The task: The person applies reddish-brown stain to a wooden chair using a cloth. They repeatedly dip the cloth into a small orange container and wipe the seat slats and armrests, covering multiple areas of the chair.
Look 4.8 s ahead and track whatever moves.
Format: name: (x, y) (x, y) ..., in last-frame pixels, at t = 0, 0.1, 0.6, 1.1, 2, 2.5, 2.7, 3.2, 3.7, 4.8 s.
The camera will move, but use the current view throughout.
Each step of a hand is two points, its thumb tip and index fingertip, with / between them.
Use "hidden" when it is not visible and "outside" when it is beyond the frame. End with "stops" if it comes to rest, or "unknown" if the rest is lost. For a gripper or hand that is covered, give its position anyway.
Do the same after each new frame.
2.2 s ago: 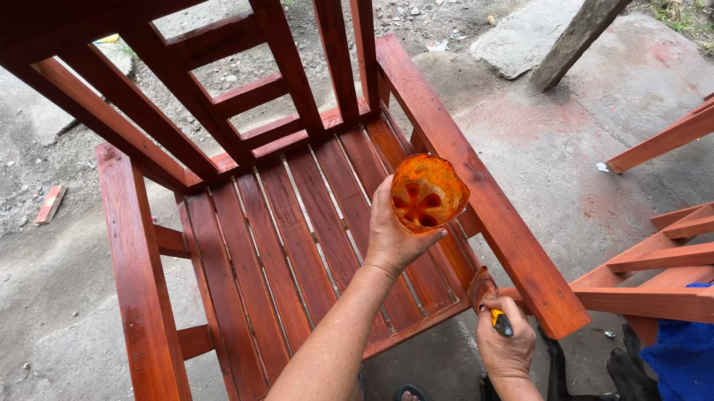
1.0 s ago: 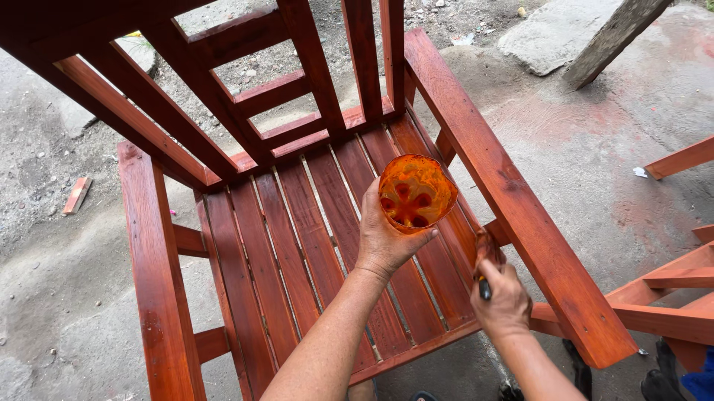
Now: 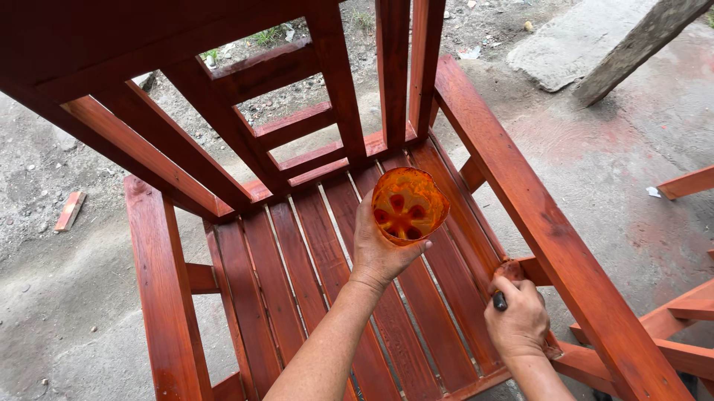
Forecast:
orange-stained cut plastic bottle cup: (409, 205) (405, 201) (389, 193) (374, 186) (364, 174) (367, 171) (371, 171) (380, 179) (413, 198) (423, 239)
yellow-and-black handled brush wrapped in cloth: (504, 284) (491, 266) (475, 233) (460, 196) (439, 155) (445, 174) (445, 183) (436, 177) (470, 245) (524, 327)
left hand: (434, 244)/(386, 185) (428, 242)/(382, 183) (410, 231)/(364, 175) (394, 223)/(350, 168) (386, 212)/(343, 157) (385, 208)/(345, 154) (392, 208)/(350, 152) (399, 216)/(356, 161) (434, 239)/(384, 178) (454, 281)/(392, 220)
right hand: (497, 295)/(492, 288) (484, 283)/(479, 270) (472, 250)/(465, 244) (459, 204)/(453, 198) (435, 155)/(429, 154) (441, 190)/(433, 186) (438, 200)/(434, 195) (440, 187)/(428, 184) (478, 265)/(468, 259) (521, 326)/(515, 323)

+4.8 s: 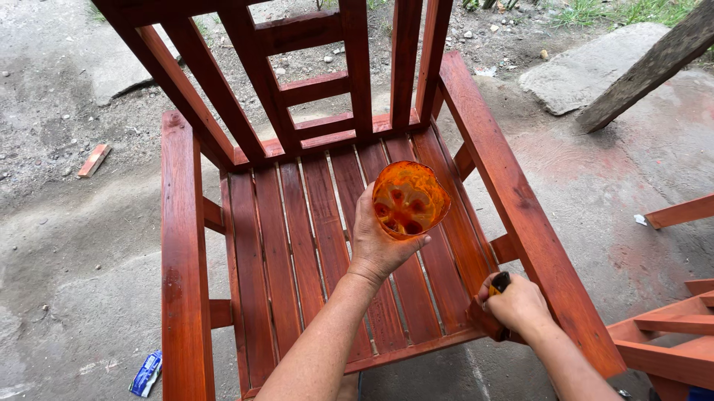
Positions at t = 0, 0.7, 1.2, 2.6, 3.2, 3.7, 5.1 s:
orange-stained cut plastic bottle cup: (409, 199) (353, 159) (342, 146) (372, 150) (400, 162) (429, 199) (352, 158)
yellow-and-black handled brush wrapped in cloth: (491, 303) (448, 180) (429, 131) (433, 160) (459, 244) (483, 315) (431, 148)
left hand: (431, 241)/(385, 178) (372, 193)/(331, 140) (360, 178)/(326, 130) (385, 185)/(353, 129) (414, 204)/(379, 139) (446, 242)/(406, 172) (370, 193)/(332, 141)
right hand: (488, 302)/(484, 300) (440, 179)/(443, 175) (413, 124)/(421, 125) (425, 173)/(420, 166) (447, 258)/(444, 252) (468, 336)/(468, 323) (424, 156)/(417, 151)

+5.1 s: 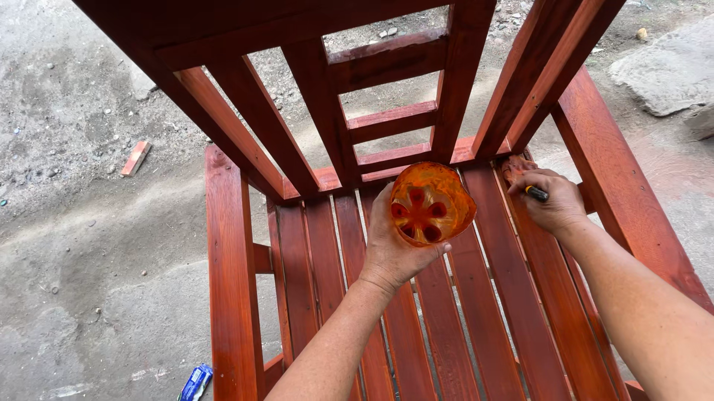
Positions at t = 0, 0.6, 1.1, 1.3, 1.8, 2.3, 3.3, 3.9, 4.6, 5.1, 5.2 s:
orange-stained cut plastic bottle cup: (431, 203) (519, 265) (557, 288) (559, 303) (523, 329) (503, 340) (453, 337) (480, 349) (453, 348) (445, 352) (455, 355)
yellow-and-black handled brush wrapped in cloth: (523, 182) (554, 309) outside outside outside outside outside (588, 380) (507, 400) outside outside
left hand: (452, 248)/(405, 181) (537, 315)/(483, 235) (576, 344)/(525, 259) (576, 358)/(523, 271) (549, 383)/(494, 300) (528, 395)/(472, 313) (486, 388)/(423, 315) (506, 399)/(446, 324) (493, 399)/(418, 326) (485, 396)/(412, 334) (489, 398)/(417, 338)
right hand: (513, 190)/(505, 184) (550, 327)/(539, 322) outside outside outside outside outside (597, 392)/(594, 385) outside outside outside

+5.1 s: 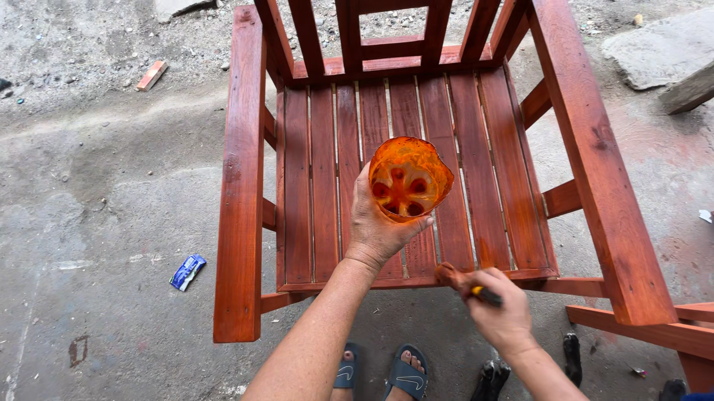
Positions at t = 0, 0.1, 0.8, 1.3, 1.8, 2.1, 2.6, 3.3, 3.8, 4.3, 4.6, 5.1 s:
orange-stained cut plastic bottle cup: (409, 179) (417, 181) (355, 206) (323, 229) (347, 228) (360, 232) (383, 228) (434, 208) (443, 208) (458, 214) (444, 218) (439, 199)
yellow-and-black handled brush wrapped in cloth: (466, 285) (507, 293) (417, 301) (329, 309) (451, 305) (511, 301) (403, 304) (548, 255) (552, 310) (570, 322) (594, 319) (625, 301)
left hand: (437, 222)/(385, 158) (440, 223)/(389, 159) (382, 251)/(323, 186) (348, 275)/(286, 209) (370, 275)/(318, 203) (383, 280)/(335, 206) (403, 276)/(357, 199) (452, 258)/(409, 180) (460, 257)/(422, 181) (472, 265)/(437, 184) (461, 270)/(426, 187) (457, 251)/(417, 166)
right hand: (467, 295)/(463, 286) (505, 300)/(507, 294) (405, 306)/(409, 306) (312, 302)/(318, 297) (446, 304)/(449, 303) (500, 296)/(504, 298) (393, 305)/(394, 303) (535, 251)/(546, 246) (535, 312)/(541, 307) (557, 326)/(560, 322) (576, 323)/(581, 326) (611, 307)/(613, 303)

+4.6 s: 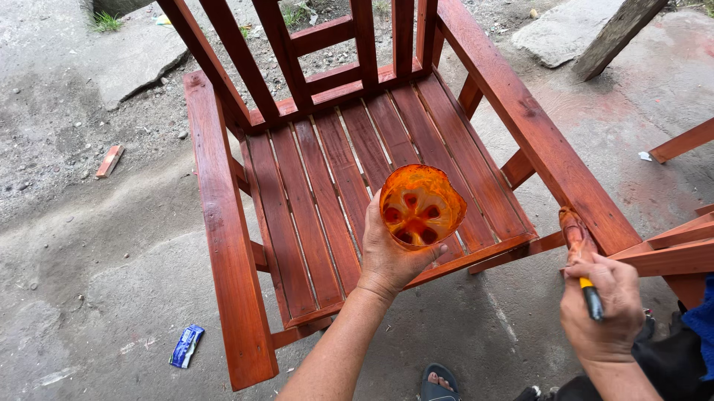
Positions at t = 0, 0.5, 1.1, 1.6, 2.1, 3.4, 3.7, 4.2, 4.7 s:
orange-stained cut plastic bottle cup: (422, 207) (412, 190) (437, 141) (415, 96) (372, 49) (489, 61) (519, 81) (470, 100) (409, 102)
yellow-and-black handled brush wrapped in cloth: (581, 264) (597, 236) (544, 239) (528, 190) (461, 83) (536, 199) (557, 238) (544, 210) outside
left hand: (451, 250)/(398, 184) (442, 233)/(384, 166) (469, 188)/(408, 117) (451, 135)/(388, 75) (404, 88)/(349, 27) (520, 128)/(447, 32) (555, 153)/(475, 48) (521, 171)/(424, 58) (454, 162)/(350, 56)
right hand: (568, 273)/(572, 274) (588, 245)/(588, 241) (548, 261)/(535, 256) (531, 219)/(523, 219) (461, 108)/(453, 108) (521, 225)/(517, 226) (545, 262)/(536, 266) (551, 223)/(542, 226) outside

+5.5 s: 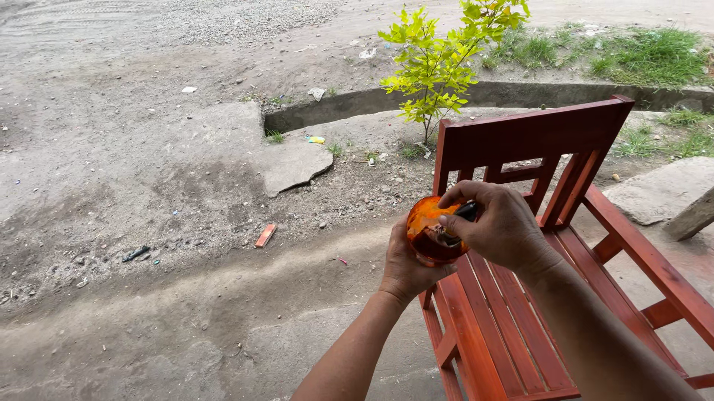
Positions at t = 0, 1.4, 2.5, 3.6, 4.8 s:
orange-stained cut plastic bottle cup: (435, 231) (425, 192) (302, 192) (387, 228) (401, 390)
yellow-and-black handled brush wrapped in cloth: (452, 226) (440, 179) (296, 187) (373, 216) outside
left hand: (457, 267)/(418, 211) (443, 227)/(402, 176) (320, 222)/(295, 174) (394, 265)/(373, 202) outside/(391, 341)
right hand: (442, 221)/(447, 207) (446, 165)/(445, 154) (293, 190)/(299, 176) (369, 231)/(365, 212) outside

